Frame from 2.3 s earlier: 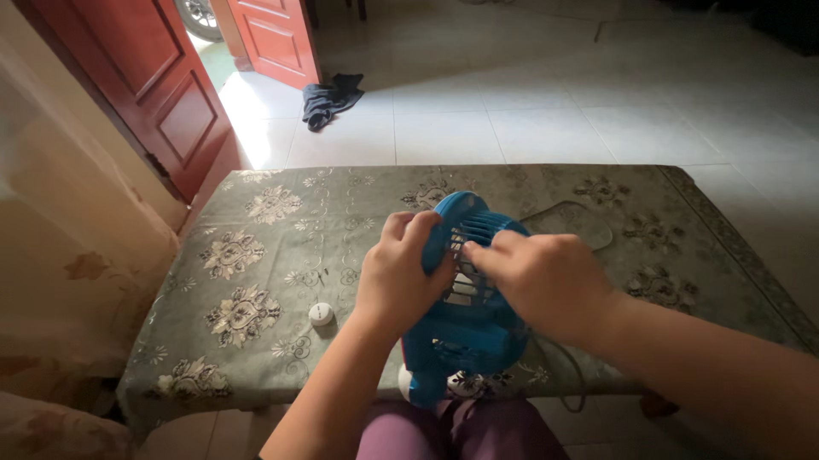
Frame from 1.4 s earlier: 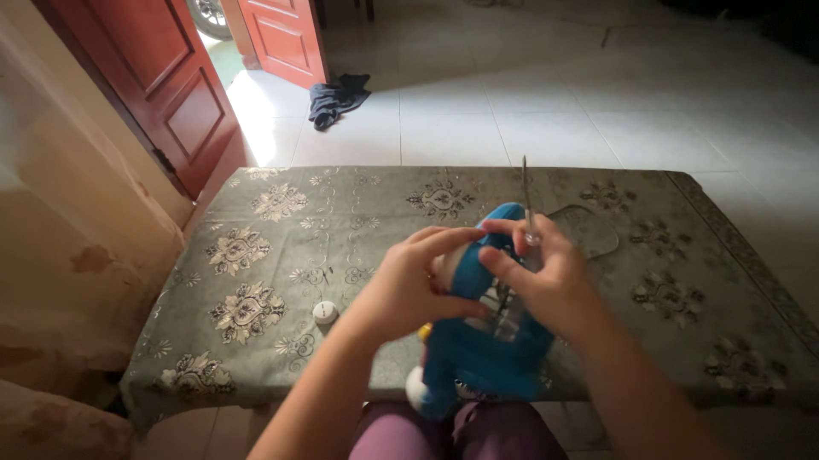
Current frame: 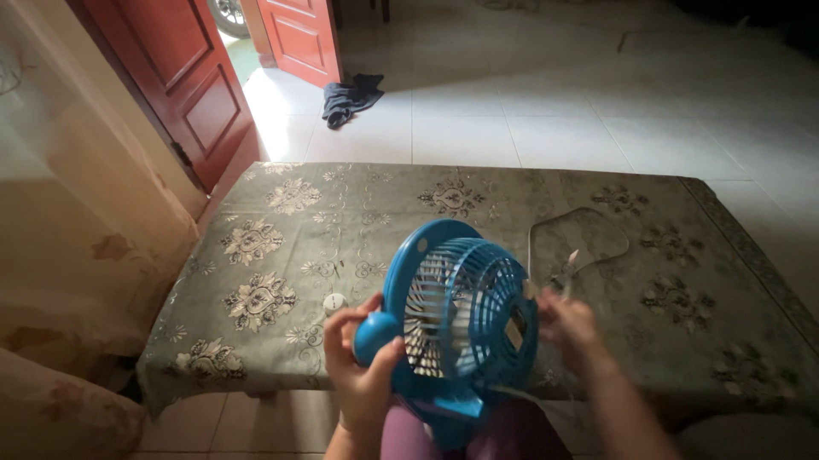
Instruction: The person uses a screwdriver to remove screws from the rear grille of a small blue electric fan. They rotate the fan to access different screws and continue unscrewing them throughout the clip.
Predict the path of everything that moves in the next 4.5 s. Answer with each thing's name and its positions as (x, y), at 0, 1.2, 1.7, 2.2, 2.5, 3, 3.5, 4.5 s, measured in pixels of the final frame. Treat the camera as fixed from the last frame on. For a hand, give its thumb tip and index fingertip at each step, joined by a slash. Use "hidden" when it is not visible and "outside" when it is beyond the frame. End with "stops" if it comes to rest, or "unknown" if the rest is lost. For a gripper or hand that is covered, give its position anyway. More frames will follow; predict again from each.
small blue electric fan: (454, 326) (485, 329) (476, 327) (475, 275) (469, 274) (489, 277) (486, 280) (474, 286)
clear-handled screwdriver: (566, 281) (555, 260) (547, 259) (553, 182) (538, 171) (573, 178) (558, 179) (535, 180)
white round fan cap: (334, 304) (334, 303) (365, 281) (376, 281) (452, 326) (400, 274) (437, 269) (424, 278)
left hand: (400, 341)/(364, 309) (360, 304)/(350, 296) (365, 288)/(365, 280) (383, 297)/(369, 272) (465, 335)/(450, 306) (405, 281)/(399, 258) (444, 285)/(437, 254) (422, 284)/(408, 273)
right hand: (543, 285)/(538, 297) (537, 270)/(532, 274) (528, 263)/(522, 271) (538, 205)/(536, 207) (521, 183)/(520, 188) (529, 212)/(555, 207) (517, 220)/(545, 217) (497, 221)/(524, 216)

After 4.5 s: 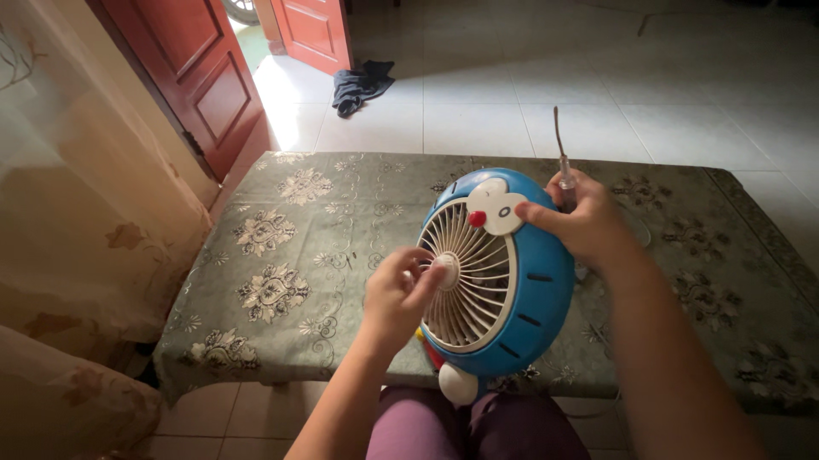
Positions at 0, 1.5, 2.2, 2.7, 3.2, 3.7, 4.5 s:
clear-handled screwdriver: (564, 166) (554, 169) (562, 166) (571, 168) (581, 167) (570, 167) (579, 165)
left hand: (441, 274)/(426, 262) (440, 269)/(435, 256) (450, 264)/(436, 253) (464, 272)/(455, 239) (461, 281)/(468, 251) (459, 270)/(441, 260) (456, 278)/(460, 251)

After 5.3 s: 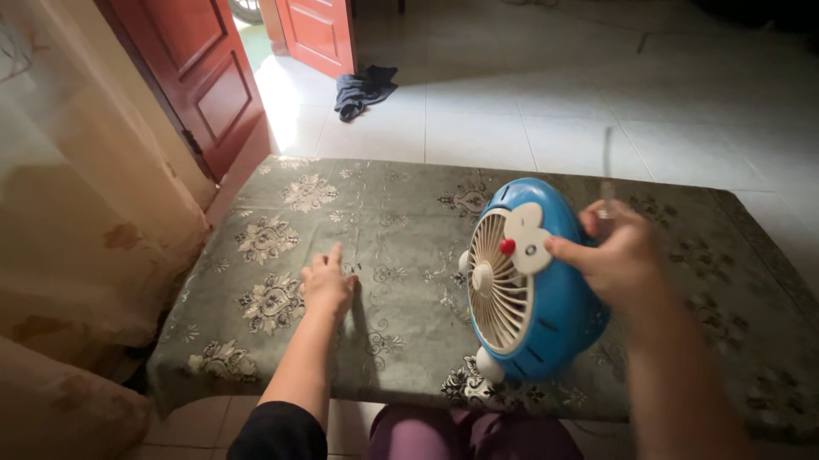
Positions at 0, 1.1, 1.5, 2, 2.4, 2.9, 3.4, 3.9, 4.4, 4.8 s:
small blue electric fan: (532, 281) (540, 280) (540, 285) (553, 288) (597, 292) (597, 292) (597, 292) (597, 292) (597, 292) (573, 283)
clear-handled screwdriver: (607, 189) (607, 214) (610, 222) (666, 263) (678, 321) (690, 322) (712, 325) (637, 341) (711, 279) (747, 272)
white round fan cap: (482, 277) (483, 274) (488, 282) (498, 289) (511, 297) (511, 297) (511, 297) (511, 297) (511, 297) (495, 277)
small metal screw: (359, 280) (359, 280) (399, 288) (477, 304) (586, 325) (576, 326) (566, 326) (575, 347) (625, 313) (681, 290)
left hand: (356, 282)/(336, 248) (479, 288)/(478, 265) (351, 277)/(349, 261) (485, 283)/(487, 273) (548, 314)/(548, 317) (505, 290)/(516, 283) (419, 287)/(531, 249) (432, 316)/(509, 249) (576, 341)/(485, 262) (556, 312)/(522, 254)
right hand: (551, 251)/(589, 242) (549, 243)/(583, 245) (550, 246)/(582, 250) (576, 266)/(611, 276) (571, 333)/(618, 350) (621, 326)/(638, 330) (637, 324)/(657, 329) (554, 343)/(601, 361) (619, 313)/(663, 311) (667, 288)/(703, 295)

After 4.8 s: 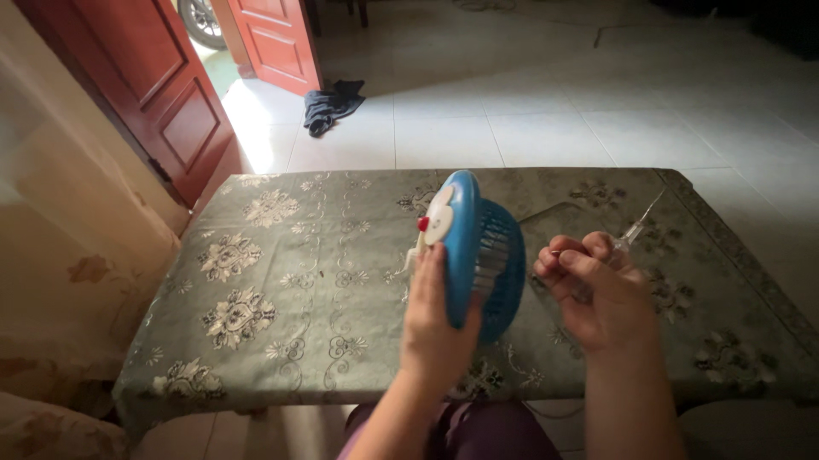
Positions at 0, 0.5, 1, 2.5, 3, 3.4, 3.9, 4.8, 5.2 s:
small blue electric fan: (471, 259) (465, 285) (457, 292) (448, 296) (452, 296) stops
clear-handled screwdriver: (631, 235) (586, 201) (472, 189) (409, 209) (464, 250) (460, 265) (450, 268) (435, 270) (435, 272)
left hand: (476, 290)/(435, 240) (416, 280)/(403, 238) (407, 253)/(408, 234) (388, 258)/(393, 250) (380, 263)/(393, 265) stops
right hand: (570, 258)/(598, 260) (517, 239)/(548, 228) (441, 239)/(462, 218) (400, 253)/(414, 212) (487, 260)/(479, 235) (481, 277)/(476, 254) (472, 283)/(463, 256) (467, 288)/(453, 257) (457, 303)/(438, 273)

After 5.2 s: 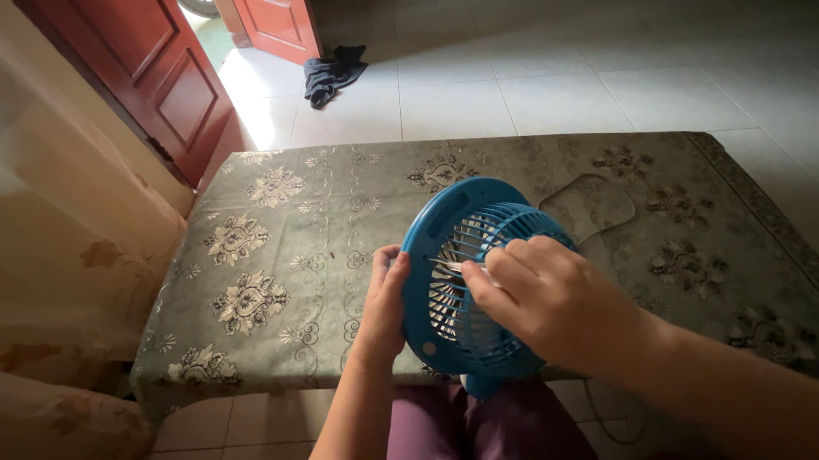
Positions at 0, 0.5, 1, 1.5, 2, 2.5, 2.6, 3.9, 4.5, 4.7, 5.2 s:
clear-handled screwdriver: (466, 266) (463, 264) (464, 260) (465, 270) (461, 268) (464, 261) (463, 260) (477, 259) (489, 274) (482, 268) (489, 266)
left hand: (401, 254)/(411, 250) (403, 254)/(413, 252) (402, 254)/(411, 249) (399, 256)/(409, 251) (398, 258)/(407, 252) (399, 257)/(407, 251) (399, 257)/(407, 251) (417, 254)/(412, 239) (426, 260)/(417, 242) stops
right hand: (491, 300)/(469, 267) (488, 293)/(474, 266) (485, 288)/(475, 259) (491, 300)/(477, 274) (492, 286)/(481, 267) (486, 283)/(484, 260) (477, 290)/(482, 264) (516, 280)/(488, 249) (497, 293)/(489, 264) (513, 295)/(496, 271) (504, 280)/(498, 257)

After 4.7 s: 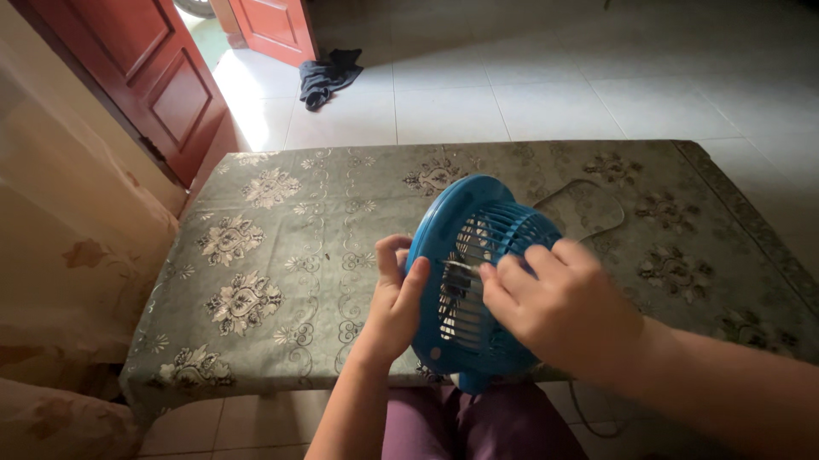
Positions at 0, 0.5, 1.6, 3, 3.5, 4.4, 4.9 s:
small blue electric fan: (481, 281) (477, 281) (471, 280) (475, 282) (469, 273) stops
clear-handled screwdriver: (476, 270) (483, 267) (457, 261) (469, 262) (496, 236) (459, 261) (456, 261)
left hand: (422, 261)/(413, 242) (419, 261)/(410, 244) (408, 260)/(402, 246) (414, 262)/(404, 246) (391, 253)/(393, 238) (384, 268)/(383, 246) (382, 269)/(381, 247)
right hand: (506, 297)/(489, 273) (497, 281)/(492, 259) (481, 279)/(468, 256) (470, 267)/(473, 255) (514, 263)/(508, 234) (487, 279)/(466, 257) (468, 283)/(471, 270)

